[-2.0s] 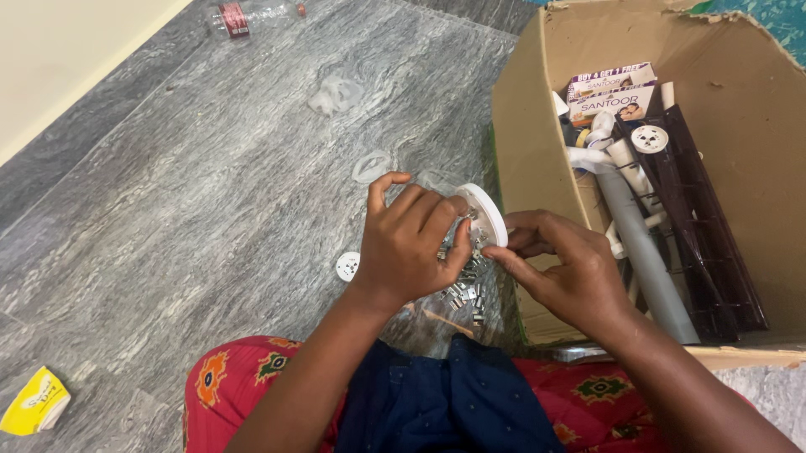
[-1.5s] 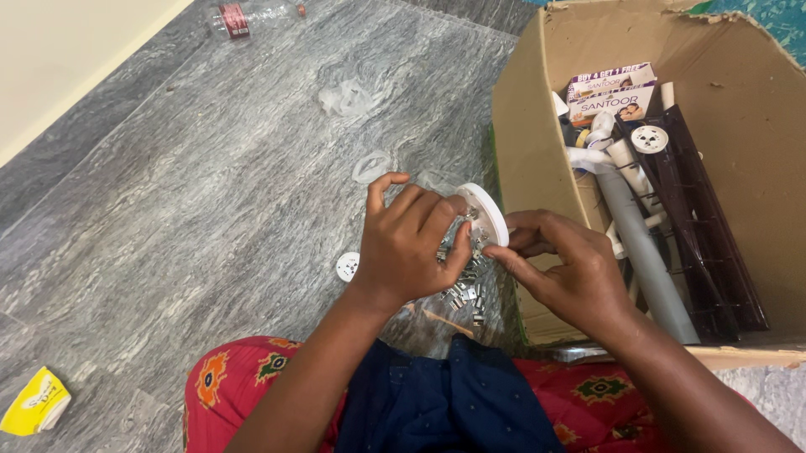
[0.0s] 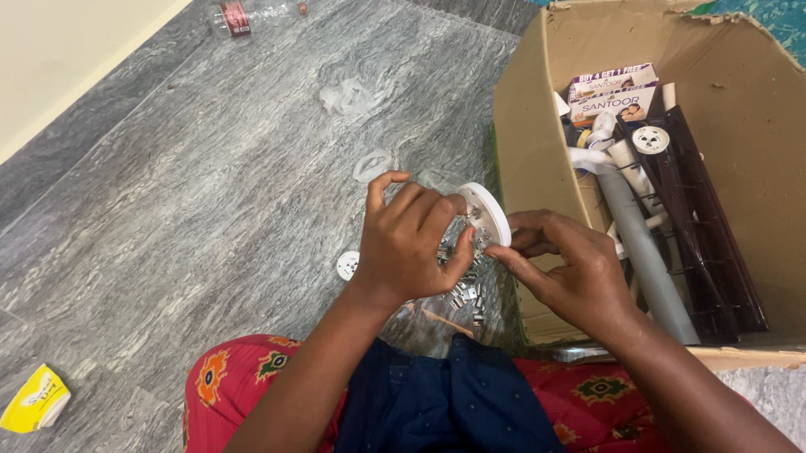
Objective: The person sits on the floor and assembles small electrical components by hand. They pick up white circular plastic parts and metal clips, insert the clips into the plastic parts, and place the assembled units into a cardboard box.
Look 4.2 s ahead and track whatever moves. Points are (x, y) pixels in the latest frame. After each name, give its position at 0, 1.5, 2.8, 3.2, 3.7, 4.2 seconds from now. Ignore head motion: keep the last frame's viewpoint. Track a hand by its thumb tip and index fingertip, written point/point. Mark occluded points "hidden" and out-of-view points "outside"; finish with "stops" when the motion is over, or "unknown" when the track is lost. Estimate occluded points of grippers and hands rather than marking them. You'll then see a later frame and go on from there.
white round plastic socket plate: (485, 218) (484, 218) (484, 234) (487, 230) (499, 230) (498, 223)
left hand: (466, 224)/(457, 209) (466, 221)/(458, 210) (465, 227)/(466, 217) (467, 231)/(466, 222) (484, 241)/(488, 231) (478, 233)/(470, 184)
right hand: (495, 257)/(509, 220) (495, 257)/(508, 221) (518, 227)/(507, 206) (519, 226)/(525, 193) (504, 240)/(501, 229) (535, 219)/(526, 204)

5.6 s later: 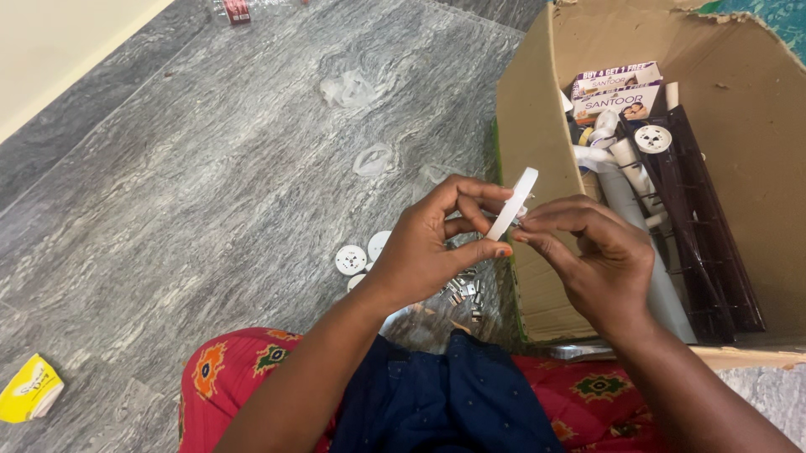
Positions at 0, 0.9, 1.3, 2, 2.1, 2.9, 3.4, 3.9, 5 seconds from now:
left hand: (504, 252)/(505, 195) (506, 254)/(500, 205) (505, 256)/(492, 215) (501, 249)/(494, 190) (502, 253)/(496, 192) stops

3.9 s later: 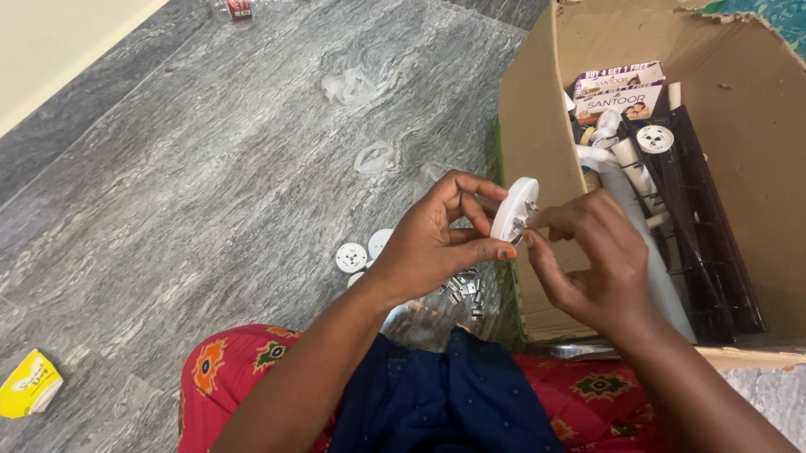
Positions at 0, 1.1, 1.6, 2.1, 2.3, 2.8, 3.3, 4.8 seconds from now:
left hand: (506, 252)/(499, 197) (503, 252)/(498, 197) (506, 253)/(502, 198) (505, 254)/(501, 199) (507, 256)/(501, 203) (508, 256)/(501, 202) (510, 258)/(507, 205) (504, 240)/(488, 229)

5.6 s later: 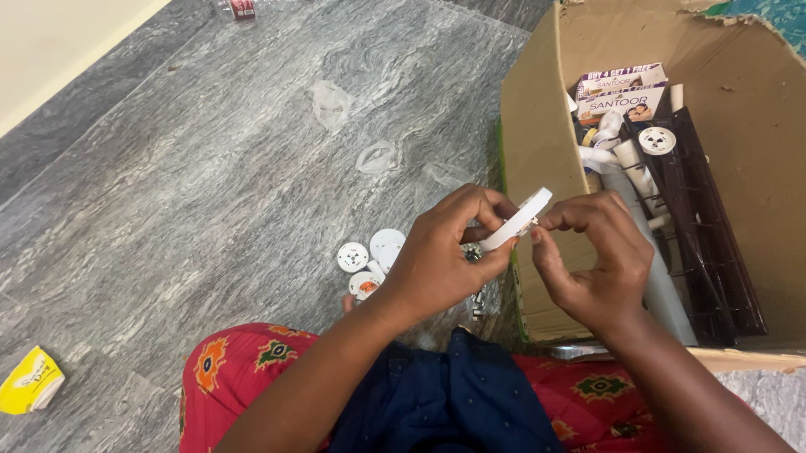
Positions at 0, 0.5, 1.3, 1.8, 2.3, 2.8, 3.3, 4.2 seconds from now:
white round plastic socket plate: (516, 220) (519, 223) (518, 216) (509, 219) (510, 219) (506, 217) (509, 202) (506, 214)
left hand: (513, 241)/(497, 231) (514, 245)/(498, 232) (498, 239)/(503, 217) (499, 230)/(489, 218) (500, 232)/(491, 219) (494, 235)/(484, 227) (486, 209)/(472, 194) (481, 220)/(480, 210)
right hand: (540, 227)/(552, 221) (537, 228)/(555, 225) (523, 231)/(532, 216) (513, 248)/(521, 219) (513, 246)/(524, 218) (510, 253)/(521, 217) (511, 247)/(524, 214) (512, 257)/(520, 215)

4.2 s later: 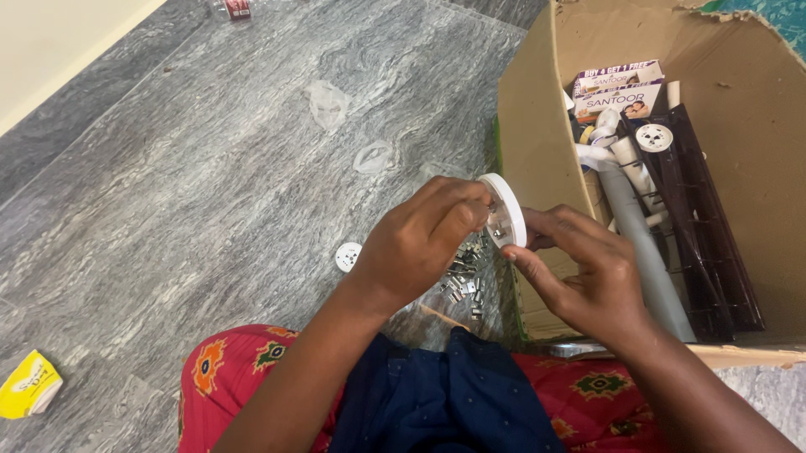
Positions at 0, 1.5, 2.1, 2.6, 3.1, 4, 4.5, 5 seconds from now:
white round plastic socket plate: (501, 213) (488, 207) (519, 227) (498, 199) (510, 207) (496, 199) stops
left hand: (476, 219)/(475, 209) (499, 226)/(486, 205) (517, 258)/(509, 228) (491, 222)/(475, 194) (507, 236)/(492, 205) (494, 220)/(480, 191) stops
right hand: (509, 255)/(515, 213) (521, 230)/(529, 214) (545, 229)/(562, 224) (523, 227)/(534, 217) (527, 235)/(538, 228) (529, 245)/(527, 219) (525, 245)/(521, 225) (528, 246)/(528, 218)

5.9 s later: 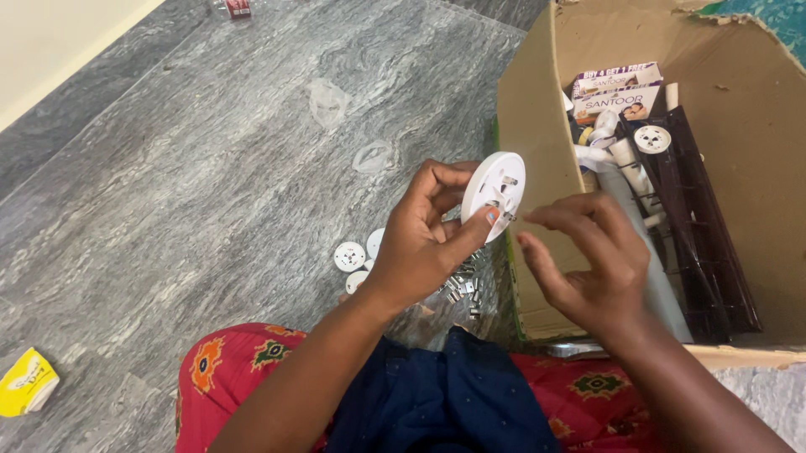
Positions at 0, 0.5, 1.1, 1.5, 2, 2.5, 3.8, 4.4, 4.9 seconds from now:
left hand: (492, 216)/(478, 187) (493, 219)/(479, 187) (492, 219)/(479, 187) (492, 220)/(479, 189) (495, 219)/(481, 188) (495, 219)/(483, 189) (465, 191)/(466, 146) (473, 199)/(478, 155) (487, 214)/(486, 167)

